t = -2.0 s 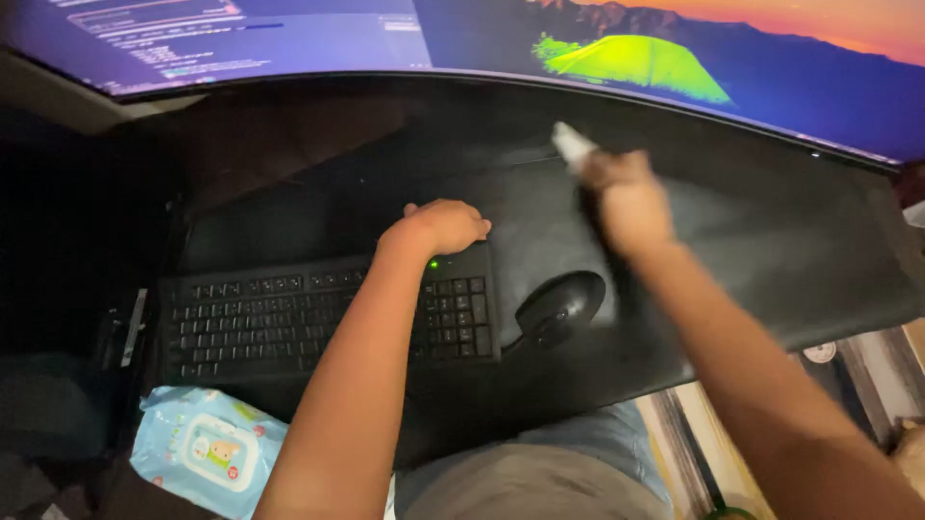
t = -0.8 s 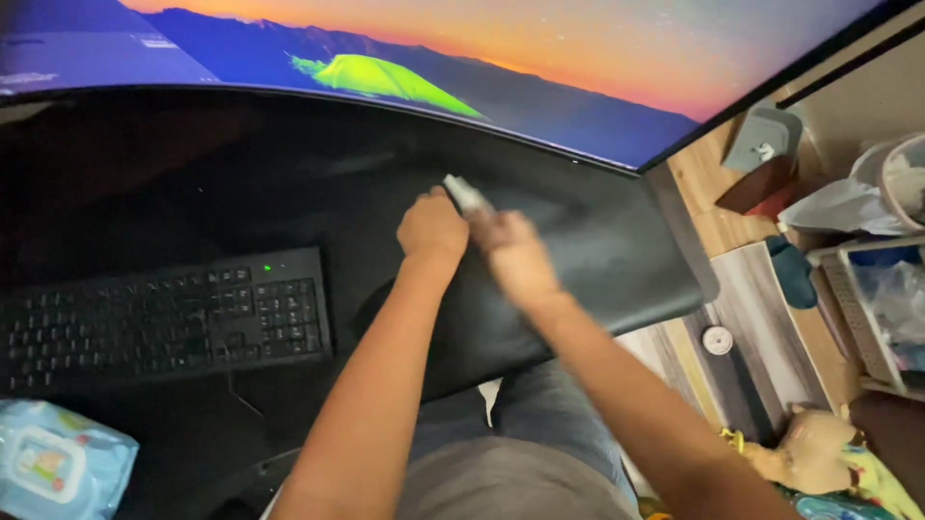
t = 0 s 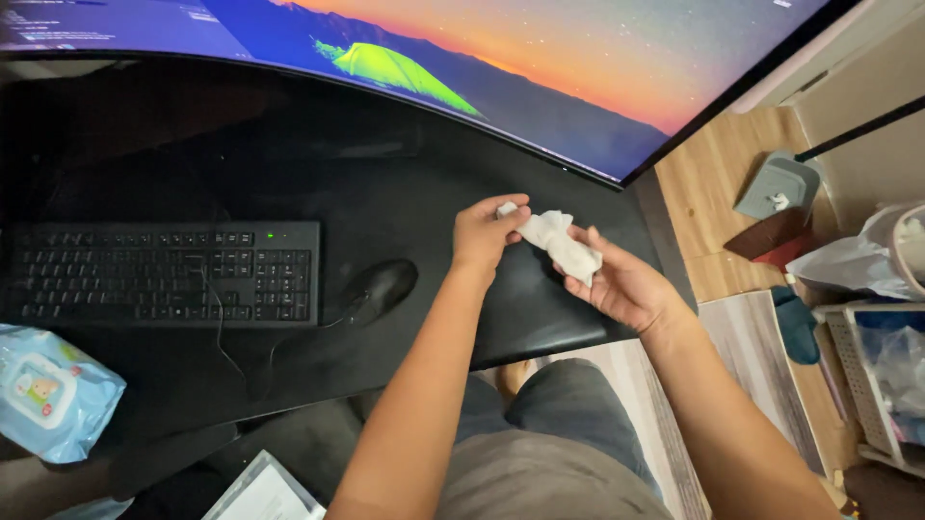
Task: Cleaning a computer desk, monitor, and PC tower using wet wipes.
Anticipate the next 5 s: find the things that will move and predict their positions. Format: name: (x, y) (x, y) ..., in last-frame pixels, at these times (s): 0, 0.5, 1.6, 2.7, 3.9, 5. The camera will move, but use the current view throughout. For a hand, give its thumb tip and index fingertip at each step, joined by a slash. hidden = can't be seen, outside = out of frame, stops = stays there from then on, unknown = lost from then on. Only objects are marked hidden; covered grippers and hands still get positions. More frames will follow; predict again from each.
crumpled white wet wipe: (558, 243) (555, 229) (827, 265) hidden hidden hidden
light blue wet wipes pack: (49, 391) (49, 391) (49, 391) (49, 391) (49, 391) outside
left hand: (527, 211)/(524, 198) (562, 223)/(559, 213) (813, 251)/(811, 239) (855, 216)/(849, 226) (8, 326)/(16, 304) outside
right hand: (595, 231)/(565, 229) (577, 216)/(556, 222) (832, 291)/(829, 274) (908, 252)/(888, 236) (25, 321)/(7, 315) outside

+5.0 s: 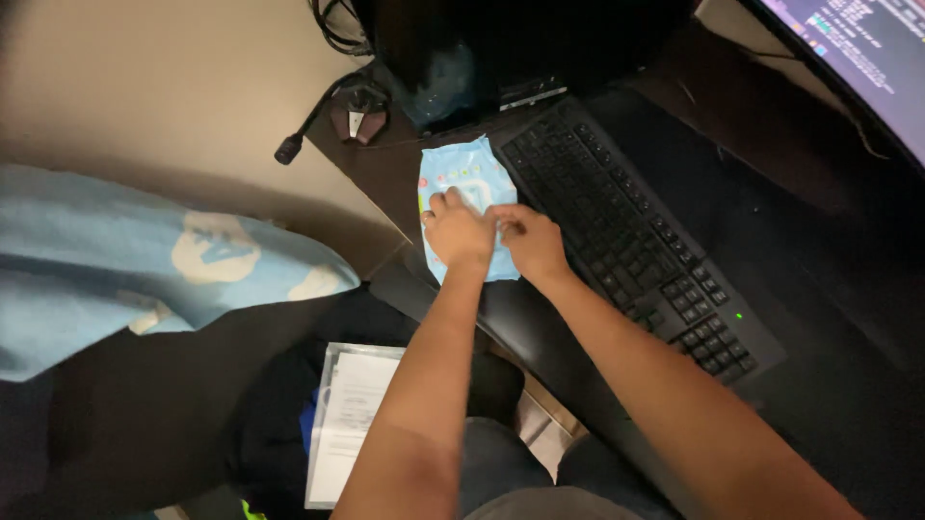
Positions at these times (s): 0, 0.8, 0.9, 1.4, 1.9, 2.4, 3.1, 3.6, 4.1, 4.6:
white wet wipe sheet: hidden hidden hidden hidden hidden hidden hidden hidden (470, 202) (525, 194)
light blue wet wipes pack: (468, 207) (472, 223) (472, 223) (472, 212) (478, 213) (482, 214) (484, 215) (487, 218) (475, 208) (513, 225)
left hand: (491, 210)/(451, 191) (498, 244)/(457, 206) (502, 241)/(459, 206) (498, 244)/(478, 184) (451, 217)/(431, 188) (450, 223)/(433, 192) (447, 220)/(429, 191) (451, 222)/(432, 193) (479, 236)/(445, 181) (539, 203)/(522, 164)
right hand: (506, 225)/(495, 211) (502, 221)/(502, 223) (503, 220)/(502, 224) (501, 222)/(506, 216) (504, 220)/(492, 206) (484, 232)/(479, 202) (475, 208)/(487, 221) (495, 224)/(493, 221) (468, 174)/(467, 177) (559, 139)/(556, 137)

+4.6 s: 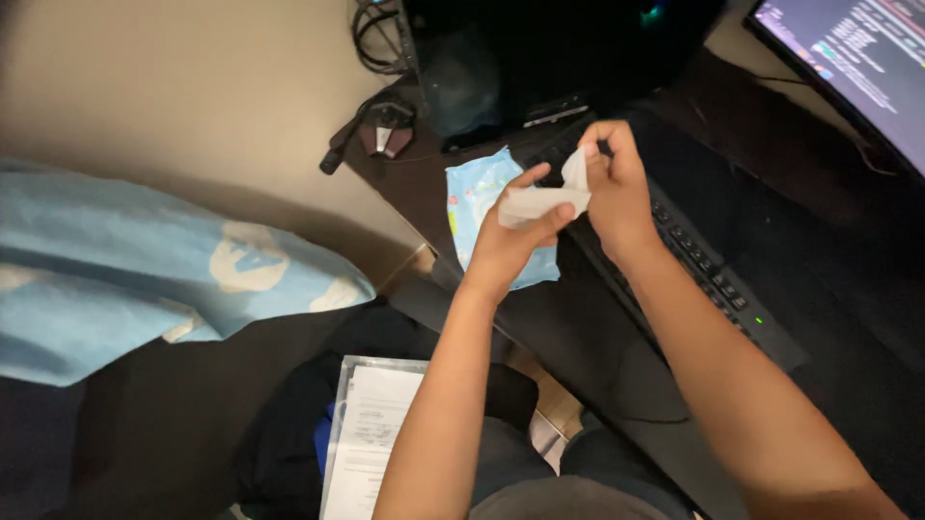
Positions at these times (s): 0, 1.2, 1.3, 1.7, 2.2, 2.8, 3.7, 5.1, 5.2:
white wet wipe sheet: (551, 198) (859, 365) (863, 363) (898, 281) (859, 186) (742, 120) outside (876, 246) (849, 278)
left hand: (567, 207)/(547, 169) (835, 305)/(838, 303) (828, 295)/(825, 292) (810, 259)/(795, 216) (804, 238)/(791, 226) (799, 229)/(785, 217) (792, 233)/(776, 189) (801, 250)/(789, 249) (803, 242)/(788, 249)
right hand: (586, 145)/(583, 143) outside/(918, 355) outside (853, 291)/(855, 276) (812, 192)/(857, 165) (693, 154)/(706, 121) outside (823, 275)/(840, 238) (809, 311)/(800, 276)

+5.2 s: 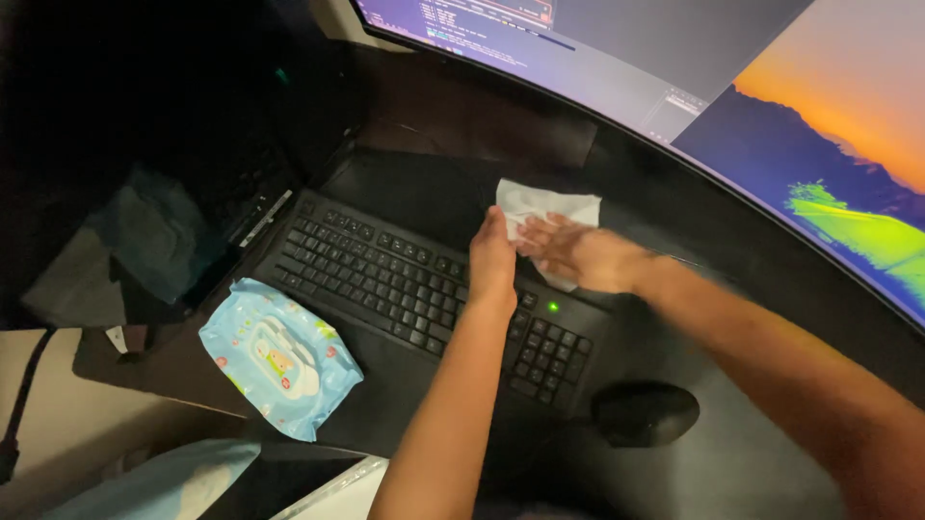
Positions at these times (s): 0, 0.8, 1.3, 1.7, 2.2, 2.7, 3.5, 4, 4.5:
white wet wipe sheet: (546, 215) (547, 180) (574, 158) (566, 157) (554, 179) (802, 326) (764, 392) (829, 474) outside
black computer mouse: (643, 413) (643, 413) (643, 413) (643, 413) (643, 413) (643, 413) (665, 435) (695, 363) (716, 354)
left hand: (494, 210)/(501, 209) (492, 204)/(500, 211) (482, 206)/(500, 241) (525, 226)/(513, 196) (537, 218)/(528, 198) (657, 286)/(668, 239) (689, 515)/(707, 433) (729, 430)/(734, 354) (742, 427)/(764, 360)
right hand: (540, 265)/(517, 236) (514, 220)/(508, 193) (567, 171)/(574, 133) (562, 167)/(578, 125) (562, 239)/(545, 206) (817, 329)/(824, 308) (724, 440)/(733, 399) (762, 510)/(768, 471) outside

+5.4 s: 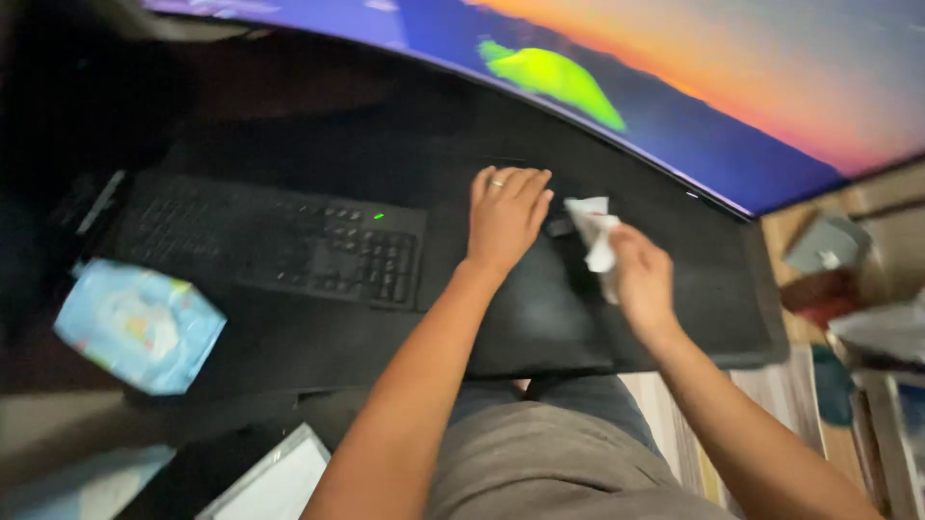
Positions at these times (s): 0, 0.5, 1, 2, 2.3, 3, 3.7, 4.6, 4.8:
white wet wipe sheet: (596, 234) (425, 273) (435, 260) (334, 171) (230, 189) (259, 190) (238, 235) (400, 210) (382, 180)
black keyboard: (267, 240) (263, 252) (288, 235) (334, 209) stops
black computer mouse: (513, 176) (545, 177) stops
left hand: (546, 196)/(542, 171) (182, 242)/(144, 245) (129, 233)/(125, 244) (222, 276)/(197, 263) (222, 274)/(190, 264) (217, 276)/(189, 266) (214, 275)/(187, 267) (220, 272)/(199, 263) (224, 270)/(198, 264)
right hand: (619, 238)/(604, 238) (424, 227)/(416, 236) (439, 217)/(438, 223) (294, 201)/(305, 178) (211, 227)/(205, 200) (256, 227)/(235, 206) (245, 277)/(218, 260) (390, 262)/(380, 230) (362, 230)/(364, 191)

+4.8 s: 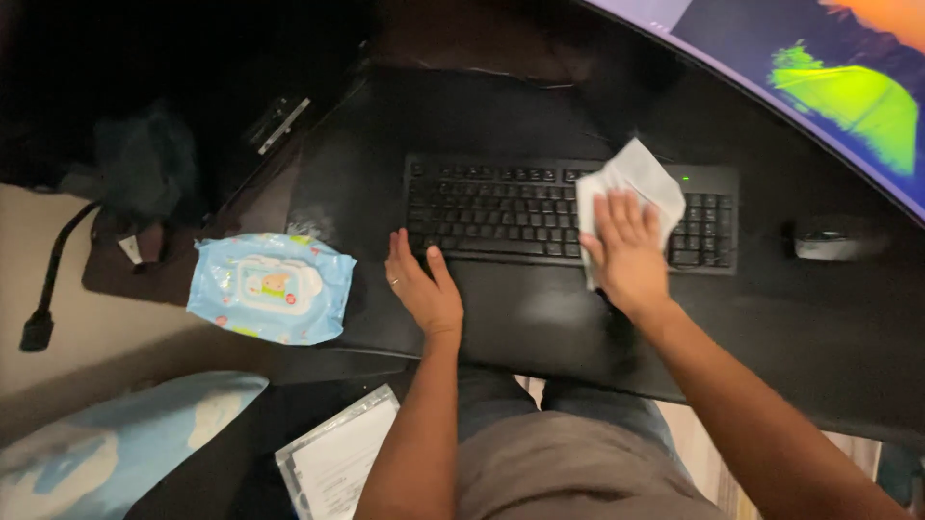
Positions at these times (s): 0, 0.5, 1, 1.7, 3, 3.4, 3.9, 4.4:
white wet wipe sheet: (630, 191) (692, 182) (726, 180) (647, 229) (703, 206) (712, 251) (711, 207) (534, 203)
black keyboard: (568, 214) (568, 214) (568, 214) (568, 214) (568, 214) (584, 214) (614, 165) (609, 123)
left hand: (432, 246)/(401, 228) (447, 246)/(413, 226) (451, 243)/(415, 225) (452, 240)/(416, 220) (447, 239)/(411, 221) (426, 225)/(400, 223) (414, 165)/(416, 172) (402, 199)/(393, 190)
right hand: (582, 240)/(600, 196) (659, 213)/(679, 176) (684, 205)/(702, 184) (625, 260)/(633, 232) (683, 227)/(699, 200) (706, 281)/(720, 260) (705, 235)/(710, 222) (532, 259)/(528, 233)

